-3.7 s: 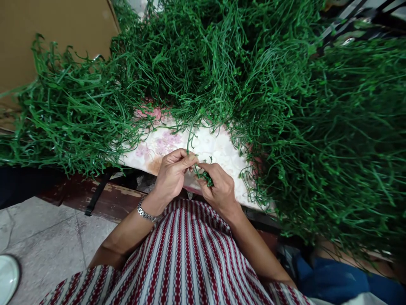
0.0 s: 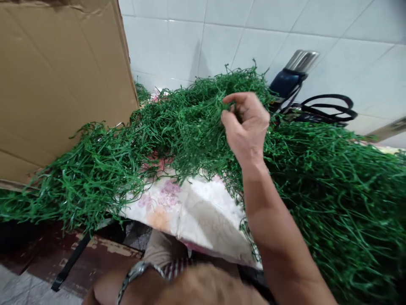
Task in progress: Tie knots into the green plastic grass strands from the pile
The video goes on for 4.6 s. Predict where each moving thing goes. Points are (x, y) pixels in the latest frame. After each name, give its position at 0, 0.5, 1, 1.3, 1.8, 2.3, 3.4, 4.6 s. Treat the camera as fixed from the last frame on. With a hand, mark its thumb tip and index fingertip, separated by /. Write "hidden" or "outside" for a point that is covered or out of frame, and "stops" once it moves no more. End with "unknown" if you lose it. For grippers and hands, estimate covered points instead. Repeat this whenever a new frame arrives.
tangled bunch of green plastic grass strands: (213, 134) (192, 191) (173, 203) (171, 208) (180, 211) (164, 210) (148, 198) (215, 215)
right hand: (230, 112)/(224, 104) (181, 237)/(175, 231) (207, 207)/(197, 198) (215, 226)/(209, 209) (224, 218)/(221, 202) (214, 206)/(207, 194) (209, 221)/(202, 208) (226, 239)/(223, 237)

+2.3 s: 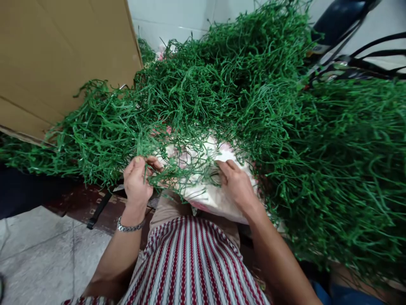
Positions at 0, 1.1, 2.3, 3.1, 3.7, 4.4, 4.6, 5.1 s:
tangled bunch of green plastic grass strands: (174, 169) (158, 151) (226, 173) (221, 188) (219, 199) (219, 200) (218, 197) (216, 204)
left hand: (140, 156)/(150, 162) (140, 134)/(151, 141) (222, 180)/(228, 171) (208, 198)/(214, 195) (215, 199)/(220, 200) (215, 208)/(217, 212) (213, 208)/(210, 218) (212, 211)/(211, 221)
right hand: (224, 171)/(217, 160) (218, 183)/(211, 172) (236, 195)/(233, 193) (261, 214)/(273, 198) (221, 206)/(219, 197) (224, 209)/(218, 206) (226, 209)/(218, 213) (223, 208)/(217, 208)

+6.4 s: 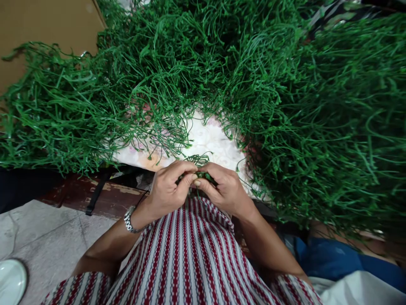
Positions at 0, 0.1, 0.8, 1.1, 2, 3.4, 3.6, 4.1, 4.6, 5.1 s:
tangled bunch of green plastic grass strands: (195, 169) (195, 170) (194, 177) (189, 185) (198, 186) (187, 188) (191, 189) (193, 193) (185, 174) (187, 176)
small bundle of green plastic strands: hidden hidden hidden hidden (212, 175) (215, 167) (215, 168) (214, 173) (254, 157) (234, 166)
left hand: (193, 175)/(198, 173) (192, 176)/(200, 175) (192, 190)/(184, 202) (193, 202)/(188, 210) (198, 173)/(200, 177) (197, 164)/(195, 167) (201, 164)/(198, 168) (199, 165)/(198, 167) (183, 141)/(181, 147) (199, 154)/(200, 155)
right hand: (195, 182)/(196, 179) (196, 183)/(198, 182) (197, 199)/(204, 200) (199, 203)/(200, 205) (200, 179)/(193, 170) (199, 174)/(198, 161) (199, 173)/(199, 166) (201, 174)/(199, 176) (260, 151)/(250, 155) (215, 166)/(213, 167)

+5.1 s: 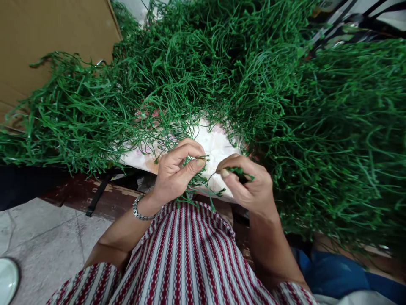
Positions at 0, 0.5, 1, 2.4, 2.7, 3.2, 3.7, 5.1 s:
small bundle of green plastic strands: (239, 174) (219, 183) (224, 184) (271, 181) (232, 183) (221, 207) (252, 185) (219, 184)
left hand: (206, 161)/(207, 162) (214, 161)/(218, 165) (203, 180)/(205, 173) (202, 179)/(198, 184) (207, 173)/(203, 180) (195, 190)/(196, 203) (204, 170)/(198, 174) (202, 182)/(200, 183)
right hand: (220, 172)/(218, 174) (202, 186)/(202, 179) (204, 184)/(206, 179) (258, 176)/(248, 180) (213, 183)/(212, 171) (215, 200)/(214, 202) (233, 177)/(231, 179) (212, 182)/(207, 182)

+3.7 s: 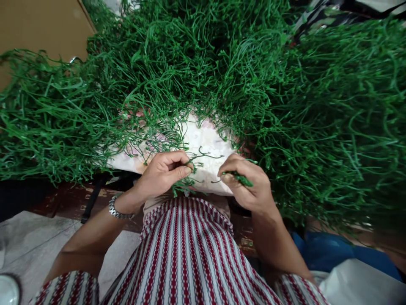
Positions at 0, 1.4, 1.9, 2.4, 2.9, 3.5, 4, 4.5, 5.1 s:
tangled bunch of green plastic grass strands: (185, 178) (190, 176) (192, 197) (180, 183) (189, 175) (179, 173) (181, 172) (183, 172) (189, 178)
small bundle of green plastic strands: (241, 179) (210, 179) (207, 194) (226, 176) (208, 177) (232, 170) (208, 172) (224, 183) hidden
left hand: (193, 167)/(187, 172) (193, 179)/(191, 180) (190, 195)/(181, 205) (185, 187)/(177, 193) (189, 173)/(187, 181) (188, 161)/(183, 165) (194, 161)/(193, 165) (183, 148)/(177, 157) (193, 162)/(191, 166)
right hand: (223, 172)/(220, 174) (203, 178)/(197, 179) (197, 199)/(204, 202) (209, 184)/(210, 188) (193, 180)/(194, 181) (216, 166)/(213, 170) (187, 173)/(189, 174) (209, 182)/(207, 187) outside

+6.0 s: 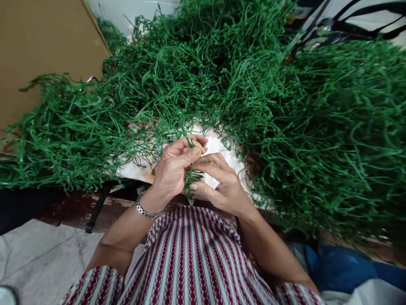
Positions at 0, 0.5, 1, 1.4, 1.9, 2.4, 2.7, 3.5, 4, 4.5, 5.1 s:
tangled bunch of green plastic grass strands: (193, 175) (195, 181) (193, 181) (195, 176) (199, 178) (199, 179) (199, 177) (189, 203) (197, 189) (188, 200) (197, 189)
left hand: (202, 149)/(201, 152) (204, 153)/(209, 151) (195, 167)/(194, 170) (196, 164)/(194, 165) (198, 181)/(199, 178) (196, 180)/(200, 179) (197, 183)/(197, 186) (195, 198)/(191, 205) (192, 184)/(192, 191) (189, 188)/(190, 194) (191, 185)/(194, 190)
right hand: (194, 184)/(190, 169) (203, 173)/(204, 174) (207, 172)/(204, 162) (198, 181)/(199, 172) (202, 179)/(200, 174) (202, 178)/(199, 175) (202, 182)/(199, 184) (198, 200)/(202, 206) (197, 190)/(196, 185) (204, 198)/(202, 203) (194, 192)/(198, 191)

